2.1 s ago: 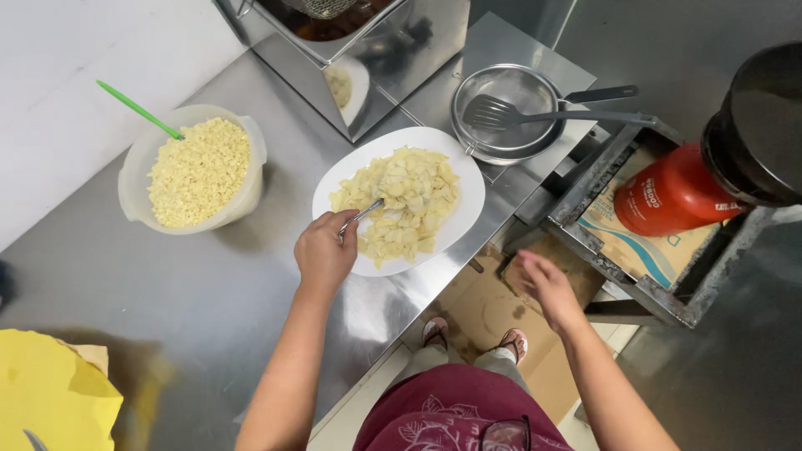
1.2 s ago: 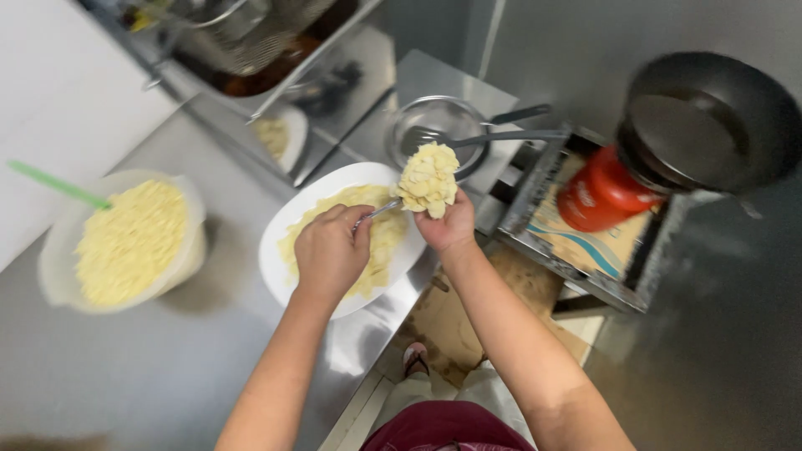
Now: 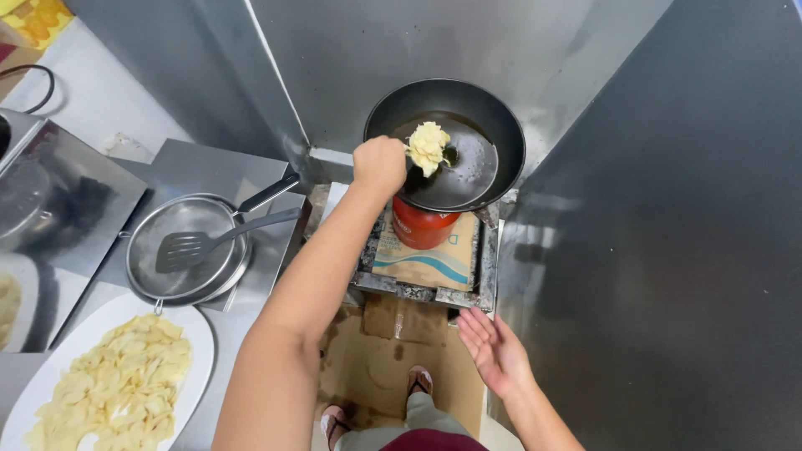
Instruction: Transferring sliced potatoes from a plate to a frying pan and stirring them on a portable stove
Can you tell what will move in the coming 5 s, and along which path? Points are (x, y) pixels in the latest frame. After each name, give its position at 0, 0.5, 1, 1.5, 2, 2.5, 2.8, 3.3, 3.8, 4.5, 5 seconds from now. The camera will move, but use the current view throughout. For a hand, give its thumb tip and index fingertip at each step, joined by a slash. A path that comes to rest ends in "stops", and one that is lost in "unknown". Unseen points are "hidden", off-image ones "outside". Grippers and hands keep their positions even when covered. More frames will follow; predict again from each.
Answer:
metal spoon: (410, 149) (420, 125) (349, 167) (33, 417) (75, 425) outside (118, 428) (117, 423) (89, 435) (101, 398) (317, 213)
left hand: (390, 162)/(395, 162) (392, 157)/(401, 148) (317, 214)/(323, 200) outside outside outside outside/(122, 443) (105, 446)/(113, 435) outside (73, 427)/(89, 411) (297, 223)/(305, 217)
right hand: (494, 316)/(471, 310) (508, 346)/(489, 340) (469, 332)/(451, 329) (369, 342)/(356, 347) (267, 385)/(259, 381) (167, 380)/(200, 350) (176, 381)/(201, 352) (195, 369)/(221, 347) (212, 339)/(213, 327) (221, 305)/(196, 301) (409, 209)/(383, 196)

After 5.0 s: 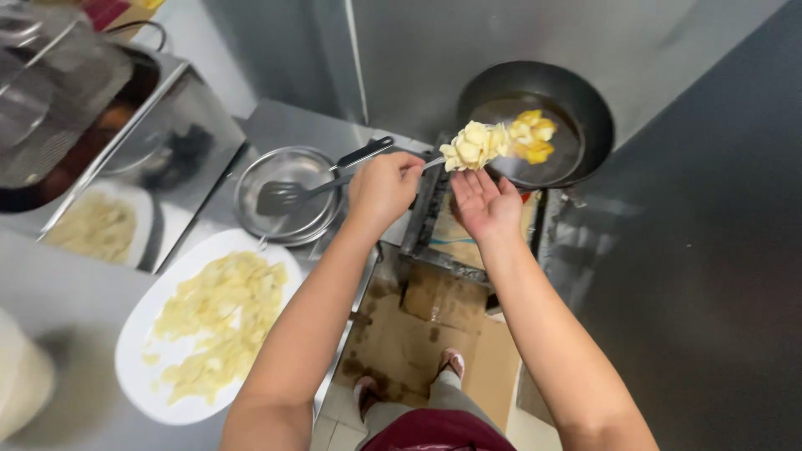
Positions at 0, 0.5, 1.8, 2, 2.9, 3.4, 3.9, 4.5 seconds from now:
metal spoon: (435, 163) (499, 116) (175, 291) (199, 282) (196, 325) (220, 335) (222, 339) (210, 342)
left hand: (416, 169)/(420, 167) (479, 131)/(483, 130) (162, 334)/(170, 323) (182, 320)/(191, 309) (195, 372)/(203, 350) (208, 358)/(219, 342) (209, 361)/(222, 348) (198, 367)/(207, 352)
right hand: (501, 177)/(475, 163) (589, 285)/(564, 274) (363, 303)/(354, 297) (323, 302)/(330, 286) (309, 311)/(320, 272) stops

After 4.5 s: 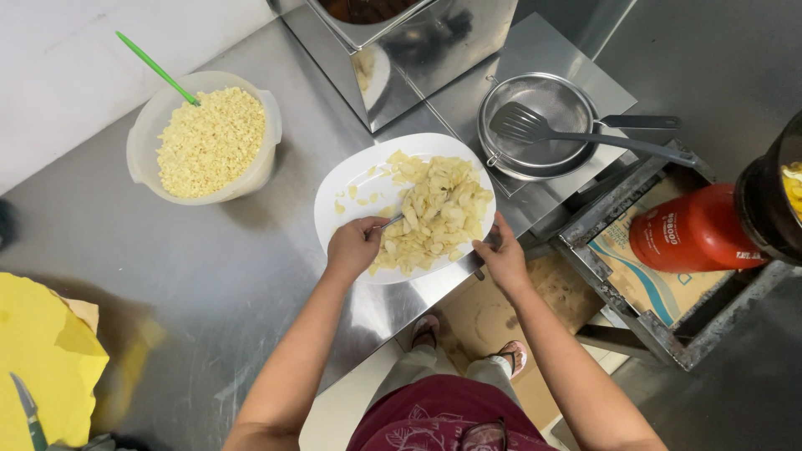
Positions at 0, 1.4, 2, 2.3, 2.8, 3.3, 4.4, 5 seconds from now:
metal spoon: (396, 219) (601, 185) outside outside (786, 158) (340, 228) (407, 219) (396, 218)
left hand: (379, 234)/(388, 226) (575, 187)/(585, 184) outside outside (717, 175)/(729, 168) (312, 230)/(314, 231) (394, 232)/(397, 229) (379, 234)/(384, 229)
right hand: (474, 243)/(497, 215) (640, 198)/(624, 169) outside/(775, 318) (785, 403)/(764, 375) (696, 328)/(674, 307) (512, 257)/(513, 242) (459, 257)/(496, 232) (464, 252)/(503, 217)

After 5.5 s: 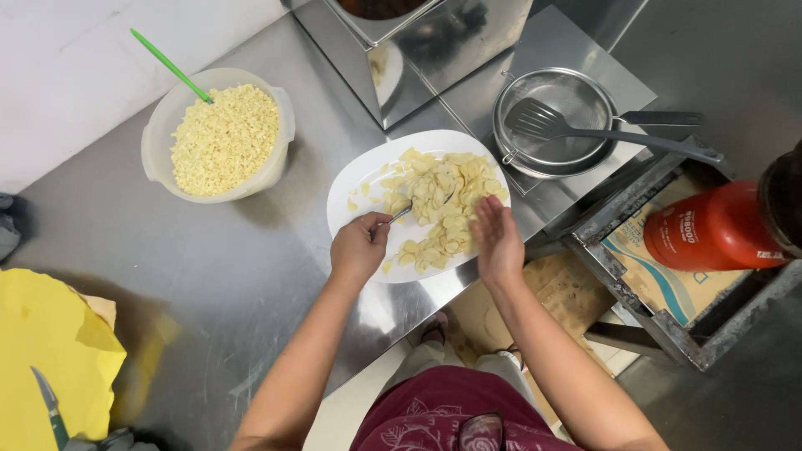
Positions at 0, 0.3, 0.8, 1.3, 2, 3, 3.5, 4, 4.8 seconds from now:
metal spoon: (403, 212) (434, 217) (643, 205) outside outside (428, 207) (428, 192) (416, 186) (463, 232)
left hand: (384, 231)/(390, 224) (414, 232)/(420, 227) (619, 209)/(621, 205) outside outside (398, 244)/(403, 237) (395, 212)/(405, 210) (387, 216)/(396, 208) (424, 250)/(439, 240)
right hand: (510, 207)/(492, 194) (491, 206)/(469, 190) (691, 210)/(674, 181) outside (792, 376)/(767, 348) (581, 301)/(556, 288) (573, 309)/(551, 296) (573, 305)/(553, 296) (581, 311)/(565, 303)

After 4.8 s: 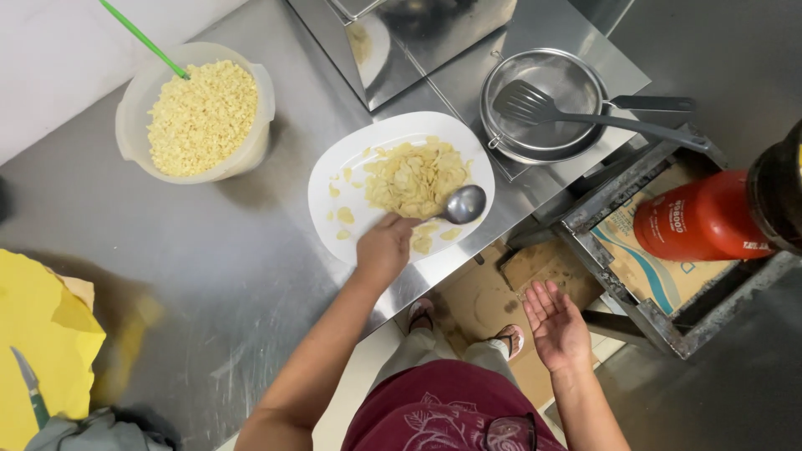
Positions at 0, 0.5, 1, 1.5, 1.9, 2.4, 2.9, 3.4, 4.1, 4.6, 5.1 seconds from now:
metal spoon: (445, 213) (396, 239) (363, 245) (338, 245) (334, 198) (357, 217) (387, 209) (390, 219) (365, 207) (403, 193) (698, 176)
left hand: (405, 231)/(421, 222) (355, 244)/(368, 239) (323, 239)/(336, 236) (302, 233)/(314, 233) (295, 224)/(306, 210) (349, 262)/(356, 226) (365, 246)/(378, 218) (371, 244)/(380, 231) (344, 233)/(354, 220) (373, 217)/(381, 205) (644, 181)/(657, 175)
right hand: (562, 293)/(547, 286) (565, 295)/(548, 286) (558, 298)/(541, 288) (558, 301)/(540, 293) (556, 301)/(540, 294) (577, 314)/(560, 304) (572, 317)/(560, 310) (565, 316)/(552, 308) (558, 312)/(544, 304) (544, 312)/(529, 303) (720, 236)/(680, 211)

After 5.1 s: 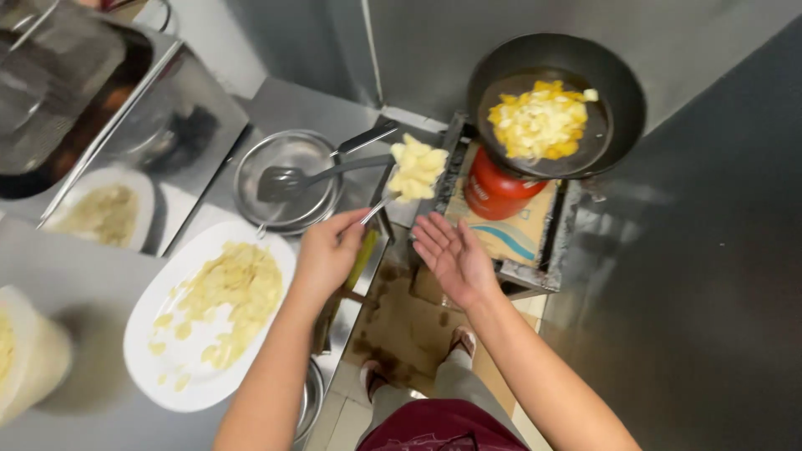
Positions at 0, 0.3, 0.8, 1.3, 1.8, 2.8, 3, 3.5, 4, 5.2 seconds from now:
metal spoon: (383, 203) (495, 129) (541, 87) (551, 73) (503, 122) (188, 332) stops
dark slotted spatula: (328, 172) (328, 172) (328, 172) (328, 172) (328, 172) (312, 187) (310, 192) (486, 125) (516, 133) (501, 129)
left hand: (360, 223)/(370, 211) (477, 142)/(481, 137) (502, 123)/(516, 111) (507, 125)/(518, 109) (473, 160)/(478, 156) (216, 370)/(206, 343) (328, 279)/(330, 259) (439, 186)/(445, 155) (469, 167)/(485, 145) (458, 151)/(467, 143)
right hand: (460, 220)/(431, 213) (541, 245)/(513, 237) (593, 299)/(575, 292) (585, 290)/(565, 283) (538, 273)/(523, 271) (380, 202)/(377, 187) (378, 246)/(380, 235) (506, 321)/(509, 308) (565, 368)/(567, 355) (567, 368)/(565, 355)

